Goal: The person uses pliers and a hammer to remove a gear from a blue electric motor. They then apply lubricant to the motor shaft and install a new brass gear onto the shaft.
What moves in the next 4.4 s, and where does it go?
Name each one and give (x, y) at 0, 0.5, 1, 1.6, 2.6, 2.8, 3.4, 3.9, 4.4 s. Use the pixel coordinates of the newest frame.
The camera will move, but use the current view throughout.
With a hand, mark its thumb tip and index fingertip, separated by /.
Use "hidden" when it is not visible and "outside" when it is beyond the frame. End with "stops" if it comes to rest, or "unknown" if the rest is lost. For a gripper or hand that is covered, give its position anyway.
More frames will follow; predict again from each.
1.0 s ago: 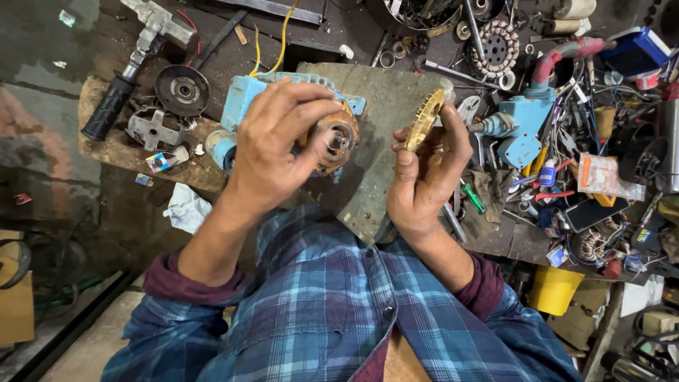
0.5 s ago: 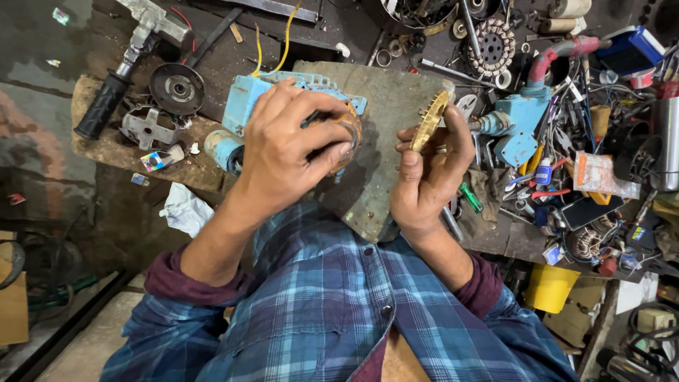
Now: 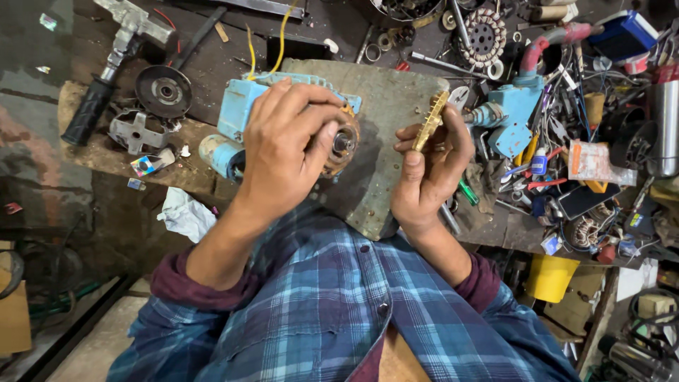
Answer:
brass gear: (430, 122) (427, 123) (431, 126) (440, 131) (493, 173) (463, 197) (422, 169) (439, 169) (439, 169)
blue electric motor: (267, 122) (266, 124) (268, 126) (273, 127) (315, 125) (300, 127) (287, 136) (327, 145) (347, 144)
grey rectangular board: (366, 141) (366, 141) (366, 141) (366, 141) (366, 141) (366, 141) (366, 141) (356, 146) (342, 135)
left hand: (338, 128)/(340, 122) (340, 129)/(336, 122) (335, 157)/(342, 146) (341, 165)/(350, 144) (361, 165)/(362, 143) (354, 166)/(353, 147) (356, 179)/(358, 161) (386, 198)/(398, 184) (355, 193)/(342, 153)
right hand: (413, 155)/(451, 119) (413, 156)/(451, 118) (412, 160)/(451, 124) (414, 158)/(455, 124) (449, 179)/(485, 170) (430, 201)/(466, 191) (407, 169)/(425, 159) (410, 187)/(390, 180) (406, 172)/(387, 174)

